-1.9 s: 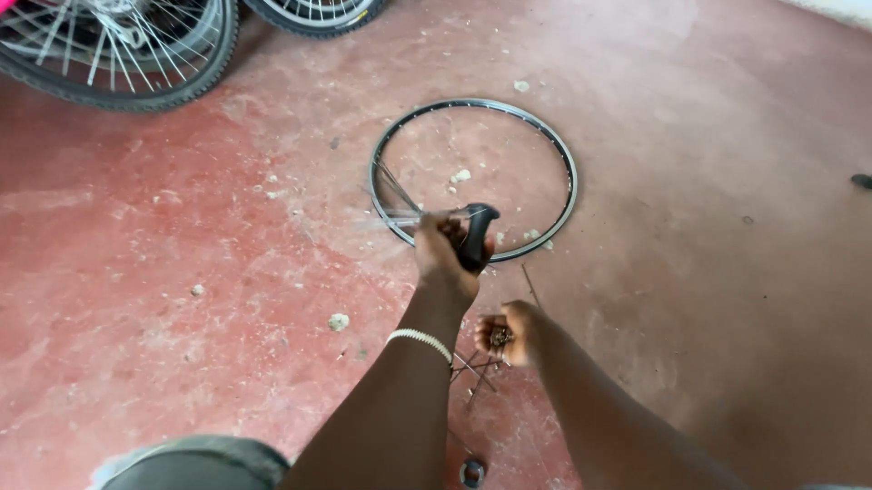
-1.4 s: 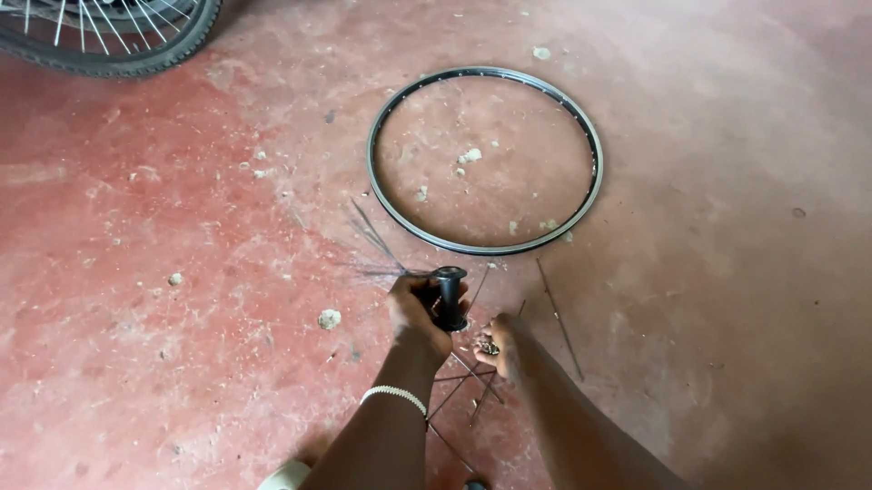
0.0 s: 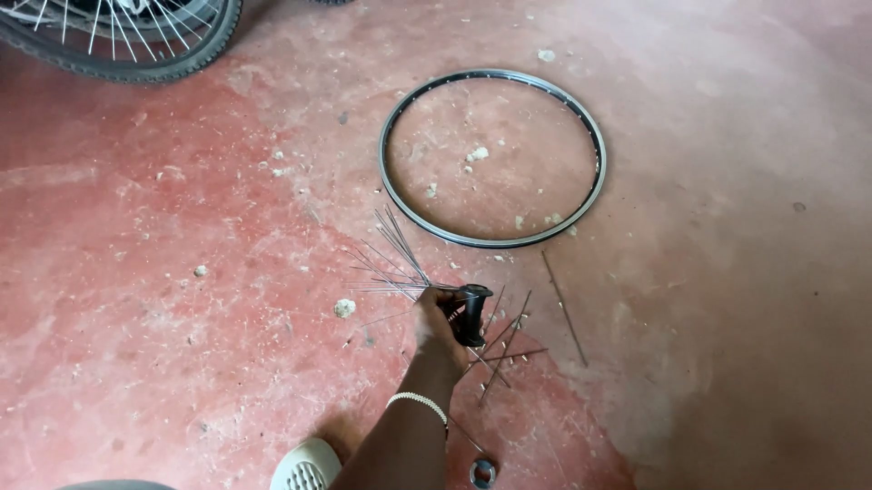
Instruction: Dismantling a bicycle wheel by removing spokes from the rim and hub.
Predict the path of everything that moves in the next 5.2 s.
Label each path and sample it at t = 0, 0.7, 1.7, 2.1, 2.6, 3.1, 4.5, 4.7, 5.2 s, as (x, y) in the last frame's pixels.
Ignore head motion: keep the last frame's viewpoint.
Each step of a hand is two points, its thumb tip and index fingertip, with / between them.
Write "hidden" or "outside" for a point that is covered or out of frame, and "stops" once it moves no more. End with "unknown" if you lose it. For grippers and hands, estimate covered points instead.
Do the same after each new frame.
black wheel hub with spokes: (471, 314) (470, 316) (534, 231) (517, 204) (552, 193) (524, 212) (537, 207) (516, 214) (514, 210)
left hand: (448, 291)/(456, 297) (447, 292)/(454, 298) (512, 201)/(514, 224) (494, 167)/(531, 195) (446, 182)/(453, 201) (468, 179)/(478, 188) (474, 158)/(493, 154) (474, 148)/(486, 148) (496, 172)/(468, 161)
right hand: (499, 354)/(498, 354) (495, 357)/(491, 356) (507, 172)/(517, 232) (506, 174)/(520, 184) (556, 107)/(538, 172) (523, 178)/(525, 180) (534, 141)/(532, 157) (530, 152)/(540, 157) (545, 144)/(552, 150)

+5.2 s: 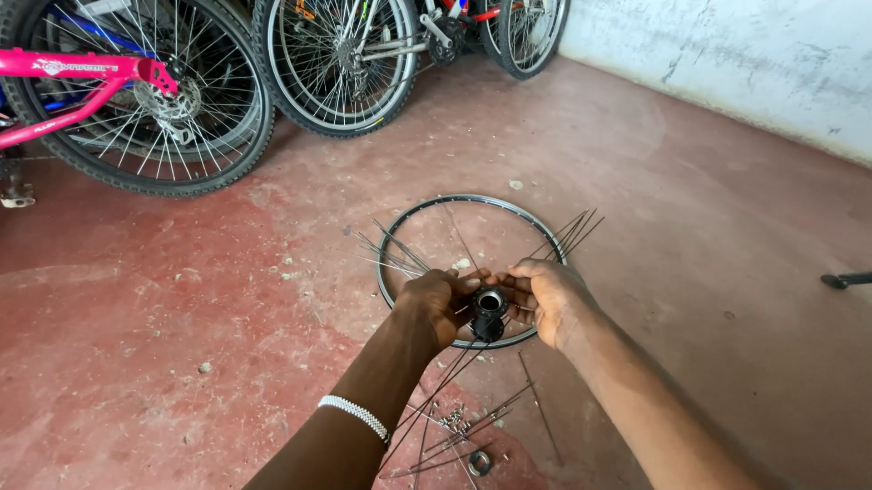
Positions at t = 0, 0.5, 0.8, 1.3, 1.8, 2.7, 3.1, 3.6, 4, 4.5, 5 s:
black wheel hub with spokes: (489, 313) (482, 322) (474, 315) (472, 304) (481, 305) (474, 292) (457, 294) (460, 299) (464, 301) (473, 302) (478, 299)
thin metal spoke: hidden hidden hidden hidden hidden hidden hidden (487, 225) (471, 293) (449, 387) (449, 387)
left hand: (475, 285)/(454, 273) (467, 284)/(460, 270) (440, 279)/(448, 274) (424, 277)/(427, 273) (434, 273)/(442, 272) (476, 253)/(470, 261) (462, 256)/(451, 263) (458, 260)/(443, 267) (467, 261)/(450, 269) (481, 259)/(469, 270) (480, 255)/(471, 265)
right hand: (510, 266)/(516, 269) (500, 275)/(503, 282) (499, 300)/(507, 334) (499, 304)/(514, 323) (490, 299)/(480, 320) (506, 290)/(503, 301) (481, 315)/(482, 313) (478, 291)/(473, 282) (499, 287)/(492, 285) (495, 298)/(493, 297) (510, 264)/(511, 280)

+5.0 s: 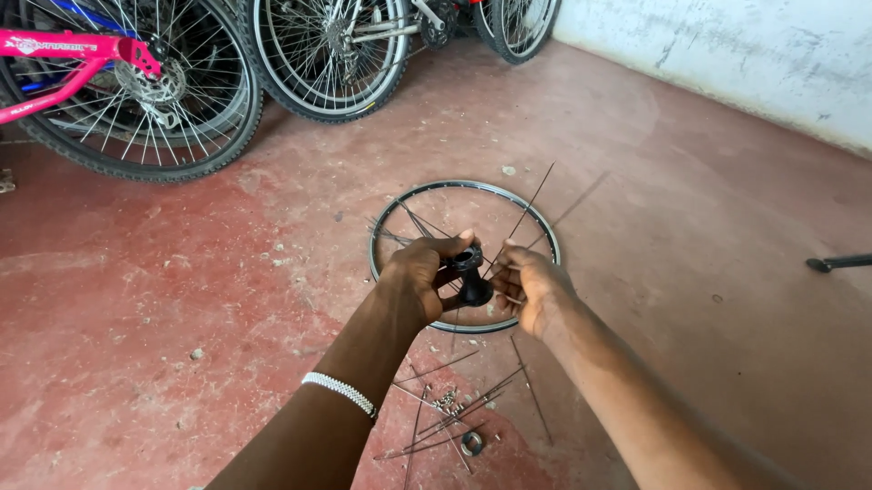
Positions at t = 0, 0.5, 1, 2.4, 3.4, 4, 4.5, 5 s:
black wheel hub with spokes: (471, 276) (455, 282) (452, 279) (470, 291) (454, 280) (457, 254) (475, 263) (481, 261)
thin metal spoke: (526, 211) (497, 225) (493, 218) (516, 206) hidden hidden hidden hidden
left hand: (473, 232)/(465, 242) (458, 239)/(438, 254) (458, 237)/(437, 249) (470, 257)/(460, 256) (451, 242)/(435, 249) (432, 237)/(439, 247) (454, 252)/(459, 272) (482, 280)/(463, 252)
right hand: (504, 242)/(504, 258) (483, 223)/(472, 235) (471, 221)/(462, 242) (497, 234)/(502, 235) (462, 288)/(462, 265) (458, 264)/(468, 247) (467, 256)/(467, 244) (480, 251)/(478, 240)

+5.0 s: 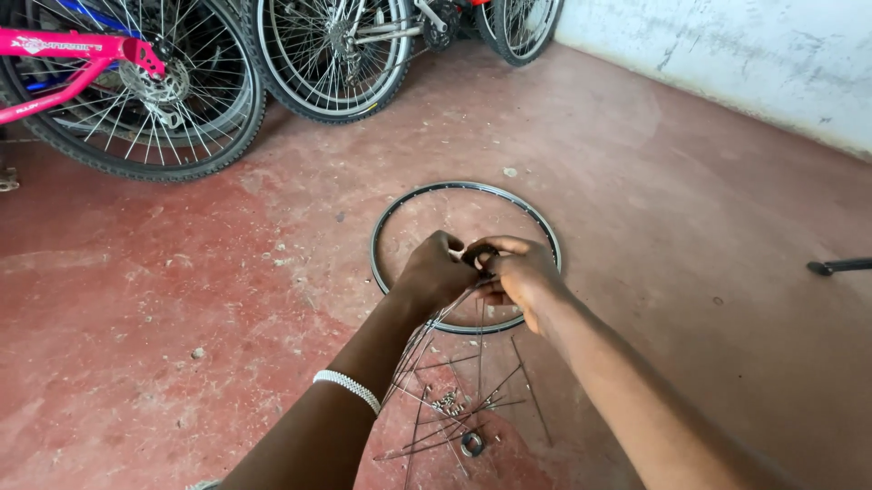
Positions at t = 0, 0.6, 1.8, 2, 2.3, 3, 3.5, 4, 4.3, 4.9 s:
black wheel hub with spokes: (481, 264) (474, 246) (457, 249) (460, 253) (489, 271) (489, 271) (479, 263) (482, 266) (480, 259) (460, 221)
left hand: (482, 284)/(463, 256) (487, 271)/(481, 291) (471, 264)/(449, 285) (465, 282)/(453, 288) (482, 278)/(481, 294) (477, 284)/(477, 295) (476, 278)/(475, 291) (482, 274)/(475, 294) (481, 271)/(473, 291) (461, 227)/(468, 246)
right hand: (481, 255)/(478, 244) (497, 233)/(491, 232) (472, 302)/(472, 316) (489, 284)/(490, 296) (514, 273)/(512, 275) (512, 265)/(510, 252) (499, 251)/(494, 239) (502, 242)/(501, 239) (498, 256)/(494, 268) (446, 297)/(445, 290)

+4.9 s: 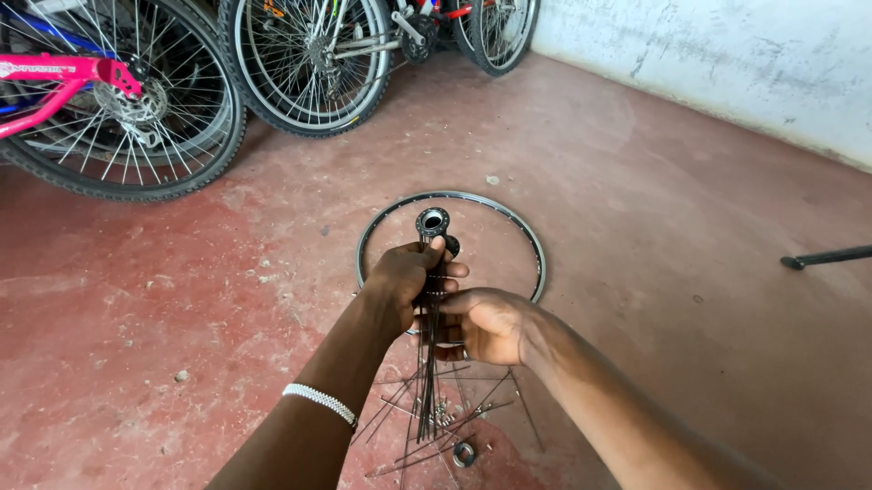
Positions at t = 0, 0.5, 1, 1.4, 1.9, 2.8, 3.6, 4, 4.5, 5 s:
black wheel hub with spokes: (437, 233) (435, 250) (431, 254) (434, 256) (399, 251) (436, 265) (449, 270) (483, 298) (479, 291) (464, 278)
left hand: (439, 238)/(446, 257) (439, 252)/(440, 271) (436, 251)/(425, 249) (440, 259)/(425, 258) (426, 296)/(415, 296) (432, 307)/(420, 301) (442, 312)/(433, 308) (442, 296)/(454, 295) (442, 270)/(446, 264) (446, 266)/(444, 245)
right hand: (426, 309)/(426, 301) (464, 306)/(461, 309) (471, 310)/(462, 299) (470, 309)/(459, 294) (448, 314)/(449, 302) (466, 275)/(450, 270) (469, 255)/(462, 250) (471, 288)/(462, 301) (471, 299)/(463, 305) (462, 293)/(450, 297)

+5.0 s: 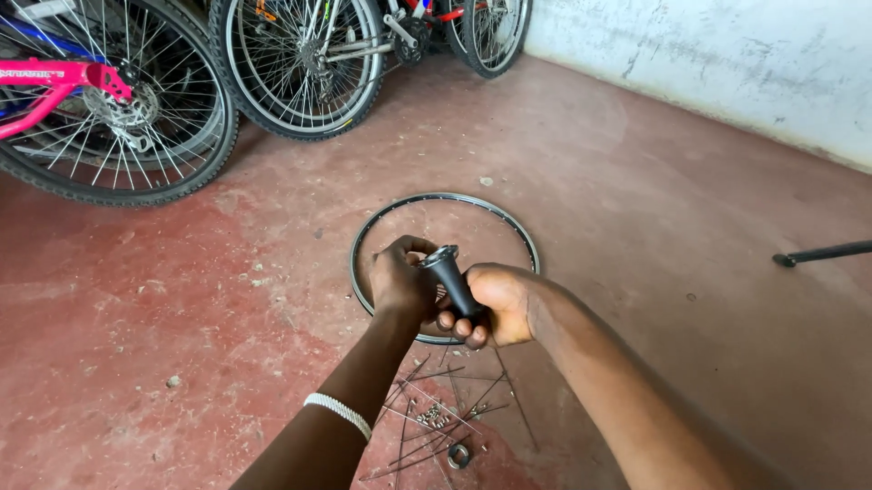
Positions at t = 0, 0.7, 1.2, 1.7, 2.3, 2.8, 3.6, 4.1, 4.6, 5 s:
black wheel hub with spokes: (455, 284) (453, 266) (455, 275) (455, 308) (462, 307) (454, 299) (463, 308) (444, 304) (435, 290) (437, 296)
thin metal spoke: hidden hidden hidden hidden hidden (444, 210) (498, 216) (463, 199) (431, 198) hidden
left hand: (437, 272)/(434, 251) (430, 260)/(409, 239) (394, 243)/(398, 248) (442, 254)/(443, 269) (444, 271)/(435, 262) (386, 255)/(396, 257) (423, 292)/(433, 292) (422, 312)/(414, 296) (391, 272)/(413, 281) (400, 274)/(411, 281)
right hand: (452, 299)/(440, 304) (458, 276)/(441, 283) (465, 269)/(446, 283) (458, 283)/(445, 301) (465, 294)/(441, 288) (446, 268)/(441, 275) (463, 264)/(469, 281) (447, 259)/(445, 250) (440, 283)/(430, 277) (431, 281)/(423, 272)

